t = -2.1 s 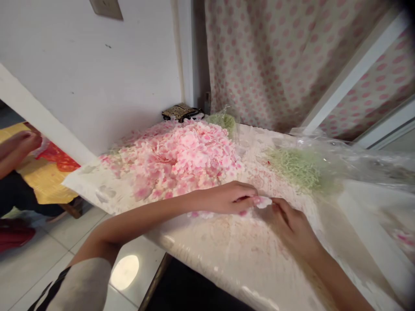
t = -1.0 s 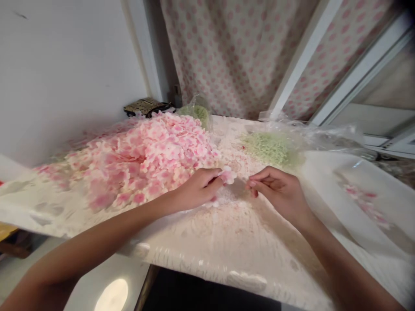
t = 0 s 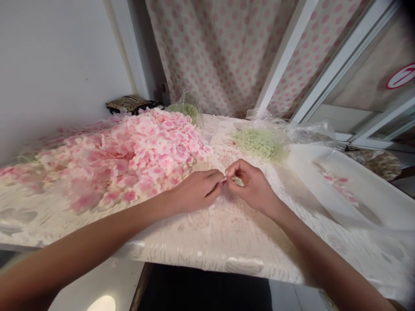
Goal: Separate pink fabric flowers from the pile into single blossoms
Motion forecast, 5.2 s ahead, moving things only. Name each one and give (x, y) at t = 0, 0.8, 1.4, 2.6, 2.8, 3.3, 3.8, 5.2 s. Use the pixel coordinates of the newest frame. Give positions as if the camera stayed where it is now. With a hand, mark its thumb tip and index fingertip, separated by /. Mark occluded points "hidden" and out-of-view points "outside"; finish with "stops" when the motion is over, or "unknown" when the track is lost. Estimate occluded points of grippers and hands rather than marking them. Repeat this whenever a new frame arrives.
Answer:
small pink fabric blossom: (224, 180) (228, 177) (223, 186) (231, 178) (231, 183) (232, 186) (232, 185) hidden
pink and white fabric blossom: hidden (190, 174) (206, 171) (229, 181) (229, 186) (231, 189) (232, 188) hidden
left hand: (222, 183)/(218, 191) (194, 183)/(193, 174) (203, 177)/(191, 178) (217, 175)/(217, 178) (221, 176)/(218, 181) (223, 184)/(222, 189) (223, 185)/(220, 192) (219, 170)/(225, 147)
right hand: (228, 179)/(228, 178) (232, 175)/(231, 175) (223, 185)/(221, 187) (231, 179)/(232, 178) (230, 183)/(230, 185) (231, 183)/(229, 186) (230, 182)/(228, 185) (332, 189)/(330, 181)

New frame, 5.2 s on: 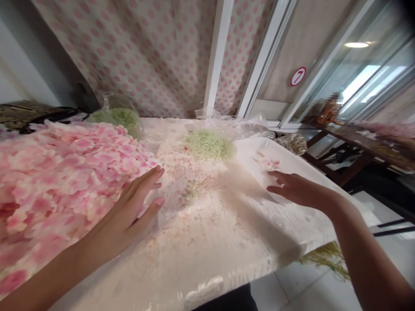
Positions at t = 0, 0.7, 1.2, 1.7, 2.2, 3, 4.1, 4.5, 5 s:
small pink fabric blossom: hidden hidden (136, 210) (151, 200) (163, 212) (160, 219) (176, 220) (163, 222) (166, 222)
pink and white fabric blossom: hidden hidden hidden hidden hidden hidden (132, 205) (155, 224) (159, 222)
left hand: (159, 201)/(162, 171) (154, 197)/(162, 190) (137, 208)/(138, 212) (150, 200)/(152, 197) (163, 212)/(163, 217) (155, 215)/(165, 220) (130, 206)/(127, 211) (159, 216)/(144, 236) (159, 222)/(143, 240)
right hand: (268, 182)/(267, 174) (201, 187)/(196, 189) (203, 188)/(202, 194) (198, 186)/(189, 190) (172, 217)/(169, 221) (165, 224)/(167, 225) (176, 217)/(176, 220) (162, 227)/(160, 230) (168, 221)/(163, 222)

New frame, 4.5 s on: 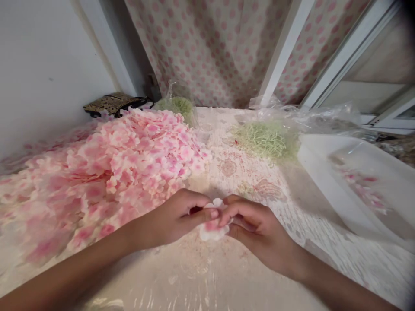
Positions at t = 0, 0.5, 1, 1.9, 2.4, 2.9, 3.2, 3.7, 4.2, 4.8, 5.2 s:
small pink fabric blossom: (224, 221) (228, 223) (226, 217) (282, 163) (280, 164) (252, 210) (241, 223) (241, 241) (231, 244) (241, 211) (236, 218)
pink and white fabric blossom: (215, 219) (218, 218) (224, 224) (280, 165) (278, 166) (250, 213) (239, 226) (240, 244) (229, 247) (239, 212) (234, 220)
left hand: (218, 212)/(201, 227) (218, 218)/(201, 232) (220, 234)/(217, 242) (213, 206)/(193, 218) (213, 205)/(184, 215) (219, 211)/(225, 196) (221, 222)/(223, 228) (225, 237)/(229, 243) (219, 244)/(218, 253) (220, 228)/(224, 220) (216, 219)/(226, 222)
right hand: (222, 226)/(223, 230) (229, 221)/(226, 222) (227, 221)/(222, 219) (284, 161)/(282, 160) (283, 162)/(281, 162) (251, 207)/(251, 211) (240, 224)/(238, 228) (236, 238)/(232, 247) (229, 243)/(231, 244) (237, 212)/(234, 194) (235, 219)/(231, 193)

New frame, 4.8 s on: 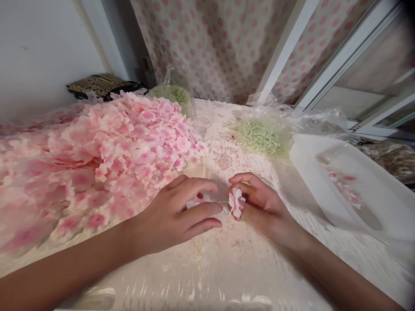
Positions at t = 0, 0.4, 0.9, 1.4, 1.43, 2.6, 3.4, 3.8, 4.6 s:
small pink fabric blossom: (237, 202) (232, 209) (228, 192) hidden hidden hidden hidden hidden hidden
pink and white fabric blossom: (235, 203) (230, 211) (227, 195) hidden hidden hidden hidden hidden hidden
small pink fabric blossom: hidden hidden hidden hidden hidden (195, 206) (214, 227) (217, 229) (227, 220)
left hand: (216, 218)/(220, 210) (213, 209)/(222, 213) (213, 199)/(212, 204) (199, 179)/(196, 194) (199, 181)/(196, 194) (194, 209)/(189, 212) (208, 215)/(208, 225) (207, 217)/(208, 229) (206, 207)/(198, 208)
right hand: (233, 203)/(231, 186) (231, 210)/(228, 184) (248, 185)/(244, 172) (253, 193)/(257, 199) (252, 194)/(257, 201) (227, 212)/(225, 217) (221, 230)/(222, 229) (221, 228)/(219, 220) (233, 218)/(220, 223)

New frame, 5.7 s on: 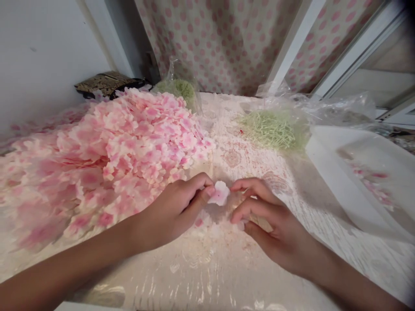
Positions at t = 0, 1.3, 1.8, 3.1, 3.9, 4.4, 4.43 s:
small pink fabric blossom: (242, 225) (245, 225) (241, 232) (240, 242) (248, 212) hidden hidden
pink and white fabric blossom: (219, 194) (222, 220) (233, 230) (233, 243) (241, 215) hidden hidden
left hand: (213, 190)/(209, 203) (216, 208)/(213, 217) (223, 224)/(224, 231) (223, 237)/(225, 240) (219, 218)/(228, 213) unknown
right hand: (246, 218)/(236, 225) (242, 220)/(240, 226) (242, 226)/(234, 236) (236, 238)/(236, 246) (242, 214)/(251, 214) (274, 171)/(269, 171) (275, 170)/(269, 170)

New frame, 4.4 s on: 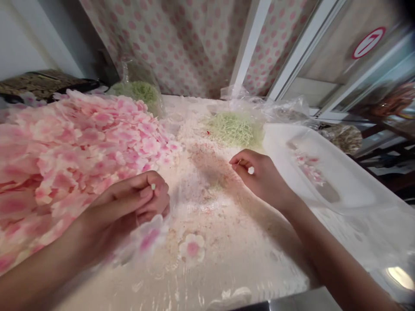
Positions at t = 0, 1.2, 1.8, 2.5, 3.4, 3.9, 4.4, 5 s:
pink and white fabric blossom: (192, 249) (192, 249) (192, 249) (192, 249) (192, 249) (195, 250) (201, 230) (199, 225)
small pink fabric blossom: hidden hidden (159, 173) (191, 199) (195, 207) (208, 199) (211, 236) (208, 227)
left hand: (157, 192)/(155, 204) (144, 151)/(138, 148) (170, 172)/(159, 184) (187, 199)/(169, 216) (192, 215)/(177, 233) (193, 246)/(186, 234) (186, 230)/(194, 238) (191, 237)/(191, 247)
right hand: (234, 169)/(228, 170) (228, 176)/(218, 178) (220, 184)/(214, 185) (209, 203)/(206, 203) (206, 214)/(206, 217) (214, 198)/(206, 200) (205, 240)/(208, 243) (207, 226)/(203, 233)

